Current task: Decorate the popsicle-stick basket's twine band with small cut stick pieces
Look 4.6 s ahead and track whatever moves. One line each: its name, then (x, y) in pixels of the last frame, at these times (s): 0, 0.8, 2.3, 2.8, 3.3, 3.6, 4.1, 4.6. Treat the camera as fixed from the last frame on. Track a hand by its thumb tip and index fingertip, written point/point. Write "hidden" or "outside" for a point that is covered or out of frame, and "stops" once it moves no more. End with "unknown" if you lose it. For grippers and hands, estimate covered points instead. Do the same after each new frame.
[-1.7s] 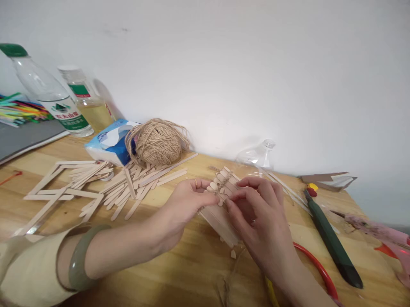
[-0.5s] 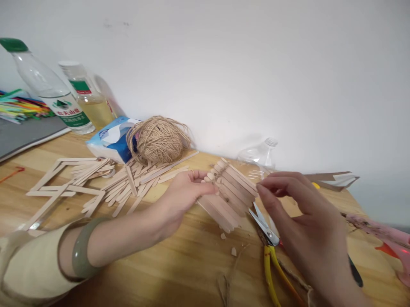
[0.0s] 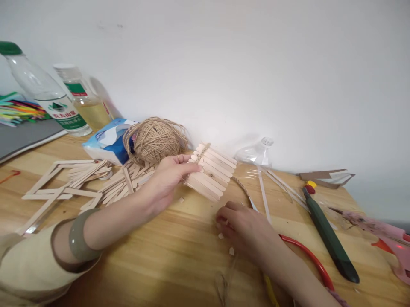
popsicle-stick basket: (211, 171) (224, 204) (218, 188) (215, 185) (219, 197) (222, 209) (225, 214) (224, 214)
small cut stick piece: (232, 251) (232, 251) (232, 251) (230, 250) (249, 209) (237, 190) (238, 187) (232, 190)
left hand: (205, 169)/(204, 165) (219, 198)/(222, 193) (214, 179)/(211, 177) (213, 175)/(210, 173) (214, 178)/(213, 182) (219, 186)/(219, 189) (220, 188)/(223, 192) (221, 189)/(226, 192)
right hand: (228, 221)/(221, 227) (249, 198)/(242, 200) (250, 221)/(246, 226) (237, 244)/(233, 250) (248, 210)/(250, 216) (247, 193)/(239, 198) (250, 192)/(241, 198) (245, 193)/(233, 195)

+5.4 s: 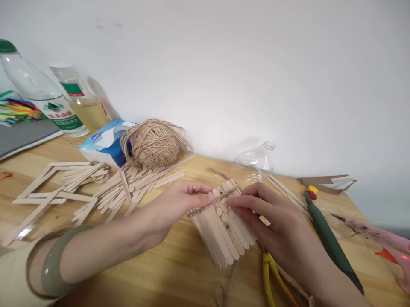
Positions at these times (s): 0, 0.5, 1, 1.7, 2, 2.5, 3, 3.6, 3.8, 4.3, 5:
popsicle-stick basket: (223, 223) (215, 193) (200, 170) (191, 160) (191, 160) (199, 175) (203, 189) (215, 191) (215, 185) (211, 178) (208, 180)
left hand: (220, 196)/(224, 203) (209, 173)/(210, 178) (195, 153)/(195, 157) (184, 140)/(183, 143) (182, 141)/(183, 144) (194, 156)/(195, 158) (207, 169)/(211, 171) (216, 181)/(221, 181) (217, 184)/(222, 183) (213, 195)/(220, 188) (214, 242)/(216, 249)
right hand: (241, 205)/(226, 206) (253, 196)/(252, 201) (222, 234)/(216, 246) (240, 189)/(230, 185) (214, 186)/(214, 177) (240, 243)/(218, 246) (228, 203)/(214, 186) (233, 254)/(212, 240) (245, 263)/(222, 253) (285, 278)/(273, 264) (241, 254)/(240, 260)

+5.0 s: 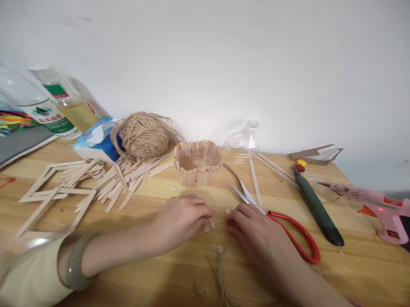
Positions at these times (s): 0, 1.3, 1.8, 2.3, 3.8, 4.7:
red and yellow scissors: (270, 217) (270, 217) (270, 217) (270, 217) (290, 223) (251, 220)
small cut stick piece: hidden hidden (167, 217) hidden hidden (227, 185)
left hand: (206, 215)/(209, 221) (201, 288)/(205, 301) (166, 206)/(173, 207) (192, 213)/(197, 215) (227, 201)/(226, 192) (236, 187)/(222, 180)

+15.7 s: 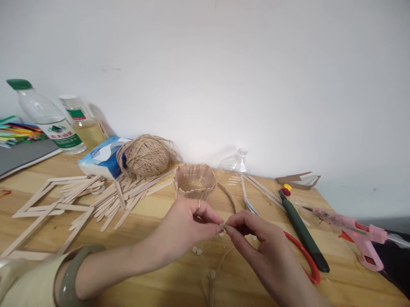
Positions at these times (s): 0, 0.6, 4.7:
popsicle-stick basket: (195, 182) (195, 182) (242, 216)
pink hot glue gun: (356, 232) (356, 232) (335, 273)
left hand: (226, 227)/(222, 228) (227, 227)/(228, 221) (237, 230)/(241, 216)
right hand: (226, 225)/(224, 234) (227, 220)/(226, 229) (292, 278)/(279, 240)

